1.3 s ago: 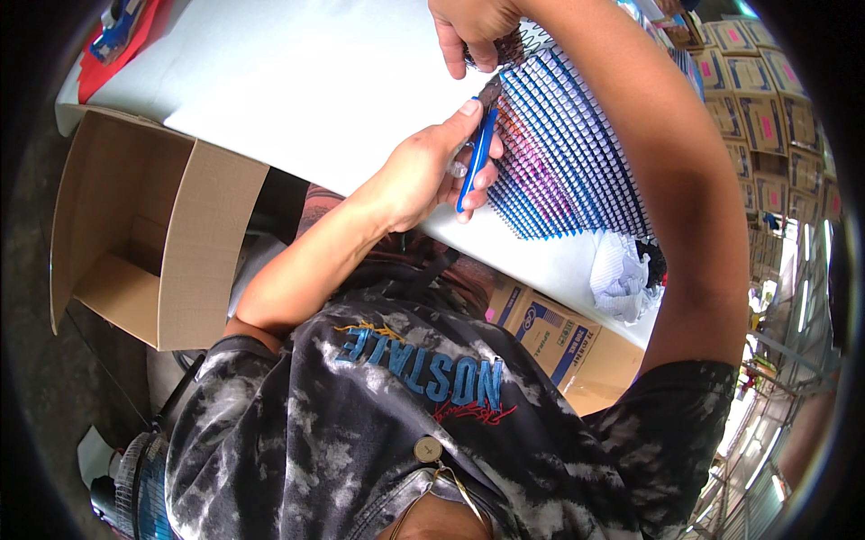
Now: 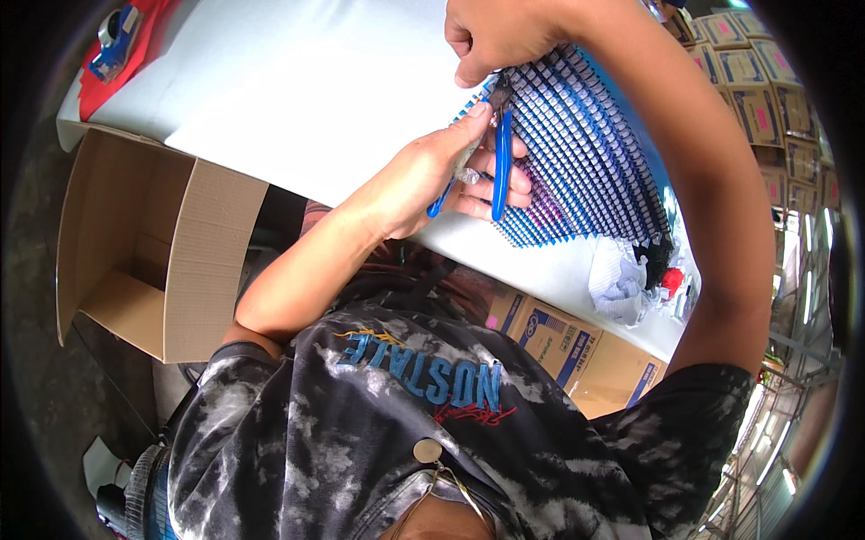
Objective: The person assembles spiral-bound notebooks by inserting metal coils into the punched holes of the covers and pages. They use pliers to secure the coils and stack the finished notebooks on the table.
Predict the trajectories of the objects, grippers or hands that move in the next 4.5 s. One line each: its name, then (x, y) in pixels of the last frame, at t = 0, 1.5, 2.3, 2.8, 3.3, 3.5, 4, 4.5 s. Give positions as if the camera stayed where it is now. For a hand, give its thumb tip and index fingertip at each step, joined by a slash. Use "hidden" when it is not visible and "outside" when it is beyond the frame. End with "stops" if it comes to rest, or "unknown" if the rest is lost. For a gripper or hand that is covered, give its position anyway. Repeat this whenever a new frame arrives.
blue-handled cutting pliers: (487, 142) (473, 115) (479, 101) (488, 106) (352, 129) (321, 145) (399, 123) (479, 113)
stack of blue and pink spiral notebooks: (581, 151) (581, 151) (581, 151) (581, 151) (581, 151) (581, 151) (576, 129) (580, 130)
bunch of black wire coil clippings: hidden (433, 39) (411, 23) (405, 5) (676, 182) (707, 227) hidden hidden
left hand: (478, 101)/(519, 155) (450, 75)/(504, 138) (439, 53)/(508, 125) (453, 50)/(527, 120) (327, 103)/(383, 123) (305, 119)/(341, 134) (351, 84)/(446, 115) (447, 68)/(518, 152)
right hand: (486, 71)/(491, 58) (414, 21)/(433, 16) (389, 4)/(416, 7) outside (800, 152)/(776, 156) (718, 206)/(708, 212) (687, 181)/(710, 157) (588, 104)/(598, 84)

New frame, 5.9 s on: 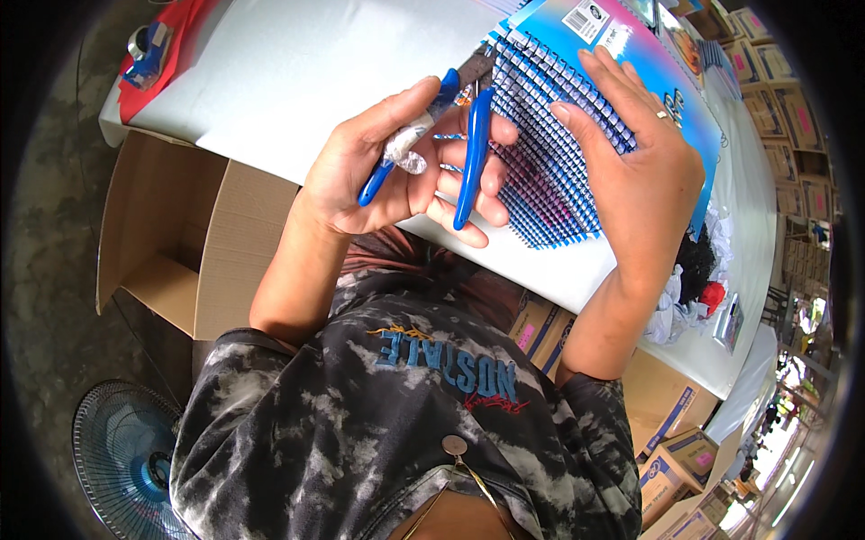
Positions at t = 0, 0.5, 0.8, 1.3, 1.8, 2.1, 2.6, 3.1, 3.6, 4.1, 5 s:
blue-handled cutting pliers: (453, 124) (448, 125) (460, 100) (441, 133) (461, 110) (457, 137) (450, 120) (447, 144) (446, 125) (434, 159) (437, 169)
stack of blue and pink spiral notebooks: (592, 124) (587, 123) (584, 126) (584, 123) (585, 124) (579, 123) (577, 123) (577, 123) (568, 123) stops
left hand: (417, 73)/(513, 133) (434, 87)/(492, 129) (453, 105)/(470, 127) (432, 92)/(493, 140) (463, 115)/(459, 128) (448, 115)/(479, 148) (461, 132)/(447, 126) (439, 120)/(467, 155) (455, 138)/(444, 143) (429, 127)/(468, 161) (421, 133)/(470, 174)
right hand: (571, 106)/(588, 55) (566, 117)/(586, 52) (560, 122)/(581, 47) (564, 126)/(580, 43) (565, 130)/(591, 46) (559, 131)/(578, 41) (555, 136)/(579, 40) (544, 143)/(581, 42) (533, 153)/(559, 37) (532, 153)/(548, 38) (533, 152)/(551, 40)

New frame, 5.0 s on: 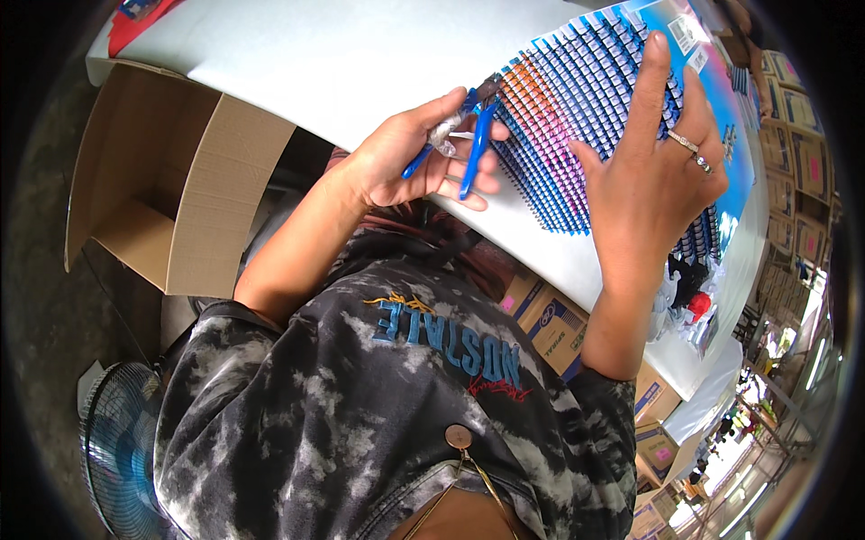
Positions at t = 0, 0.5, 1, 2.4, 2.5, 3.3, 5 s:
blue-handled cutting pliers: (468, 128) (460, 115) (458, 126) (465, 148) (467, 148) (474, 159) (442, 130)
stack of blue and pink spiral notebooks: (622, 117) (615, 117) (612, 120) (620, 135) (620, 135) (608, 134) (593, 123)
left hand: (457, 86)/(501, 140) (466, 121)/(458, 139) (461, 130)/(453, 144) (445, 104)/(478, 150) (443, 104)/(476, 150) (441, 112)/(450, 151) (418, 128)/(396, 126)
right hand: (578, 133)/(644, 34) (576, 133)/(641, 34) (576, 133)/(640, 35) (575, 210)/(720, 303) (574, 211)/(703, 288) (525, 188)/(613, 191) (519, 191)/(627, 226)

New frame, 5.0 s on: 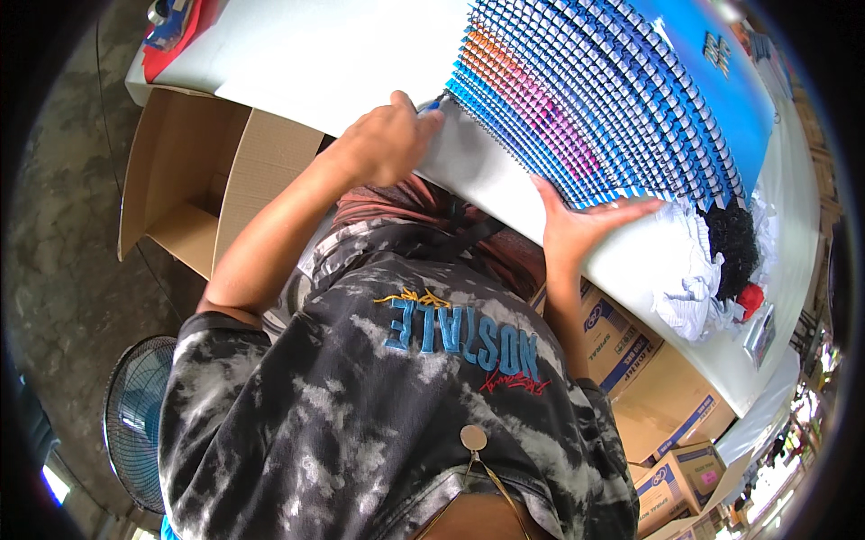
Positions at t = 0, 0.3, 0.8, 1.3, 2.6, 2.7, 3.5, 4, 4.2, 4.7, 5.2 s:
blue-handled cutting pliers: (430, 108) (363, 63) (392, 127) (376, 113) (330, 39) (330, 39) (330, 39) (330, 39) (330, 39) (358, 54) (435, 101)
stack of blue and pink spiral notebooks: (611, 94) (602, 76) (609, 74) (609, 77) (574, 53) (577, 53) (598, 71) (582, 53) (592, 50) (579, 49) (579, 49)
left hand: (433, 119)/(415, 121) (385, 86)/(375, 89) (411, 111)/(435, 144) (397, 94)/(425, 128) (448, 123)/(431, 95) (451, 81)/(456, 63) (433, 25)/(454, 22) outside/(445, 1) (400, 4)/(449, 23) (369, 61)/(345, 41) (427, 75)/(501, 102)
right hand: (545, 176)/(664, 206) (725, 163)/(710, 131) (710, 141)/(690, 112) (710, 146)/(689, 117) (670, 116)/(651, 92) (666, 112)/(650, 90) (666, 124)/(651, 97) (646, 220)/(669, 172) (652, 186)/(676, 162) unknown

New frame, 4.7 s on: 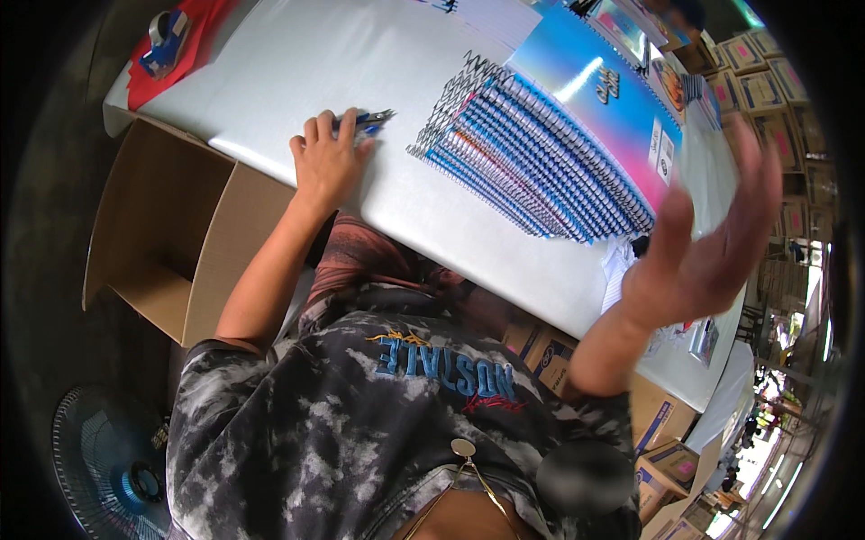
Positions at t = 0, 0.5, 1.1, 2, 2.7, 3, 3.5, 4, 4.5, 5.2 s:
blue-handled cutting pliers: (357, 124) (452, 188) (452, 185) (459, 173) (449, 172) (454, 168) (461, 177) (472, 171) (482, 157) (496, 157)
bunch of black wire coil clippings: hidden hidden hidden (473, 90) (473, 88) (472, 87) (466, 75) (460, 62) (468, 81) (455, 67)
left hand: (368, 133)/(346, 110) (439, 161)/(495, 187) (447, 155)/(490, 189) (452, 143)/(496, 183) (443, 139)/(481, 184) (446, 131)/(484, 180) (450, 140)/(490, 186) (456, 132)/(503, 175) (464, 110)/(508, 165) (475, 111)/(519, 167)
right hand: (647, 176)/(736, 156) (454, 119)/(464, 101) (464, 107)/(465, 97) (463, 104)/(460, 89) (464, 101)/(457, 84) (463, 99)/(462, 86) (462, 93)/(460, 85) (455, 92)/(456, 77) (448, 82)/(451, 68) (418, 62)/(442, 50)

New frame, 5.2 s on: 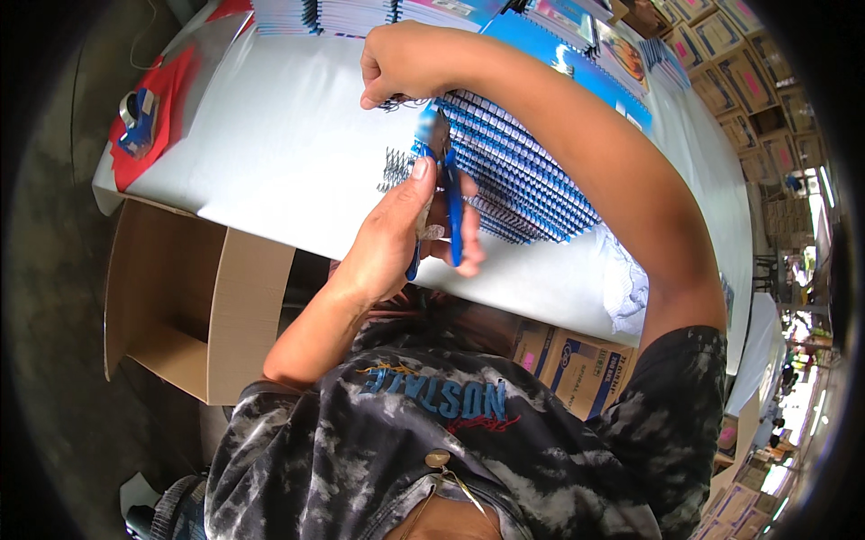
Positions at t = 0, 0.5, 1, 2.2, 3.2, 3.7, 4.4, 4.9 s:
blue-handled cutting pliers: (441, 186) (426, 166) (434, 167) (426, 162) (390, 168) (403, 139) (384, 189) (396, 192)
bunch of black wire coil clippings: (399, 103) (378, 101) (365, 85) hidden hidden hidden hidden hidden
left hand: (412, 147)/(471, 187) (394, 127)/(464, 164) (393, 134)/(463, 174) (380, 124)/(470, 158) (380, 132)/(434, 168) (394, 153)/(402, 173) (355, 153)/(427, 185) (380, 169)/(415, 196)
right hand: (362, 107)/(383, 88) (338, 104)/(375, 91) (323, 75)/(359, 68) (466, 93)/(465, 69) (467, 108)/(467, 71) (462, 122)/(462, 66) (455, 132)/(447, 48) (468, 152)/(469, 54)

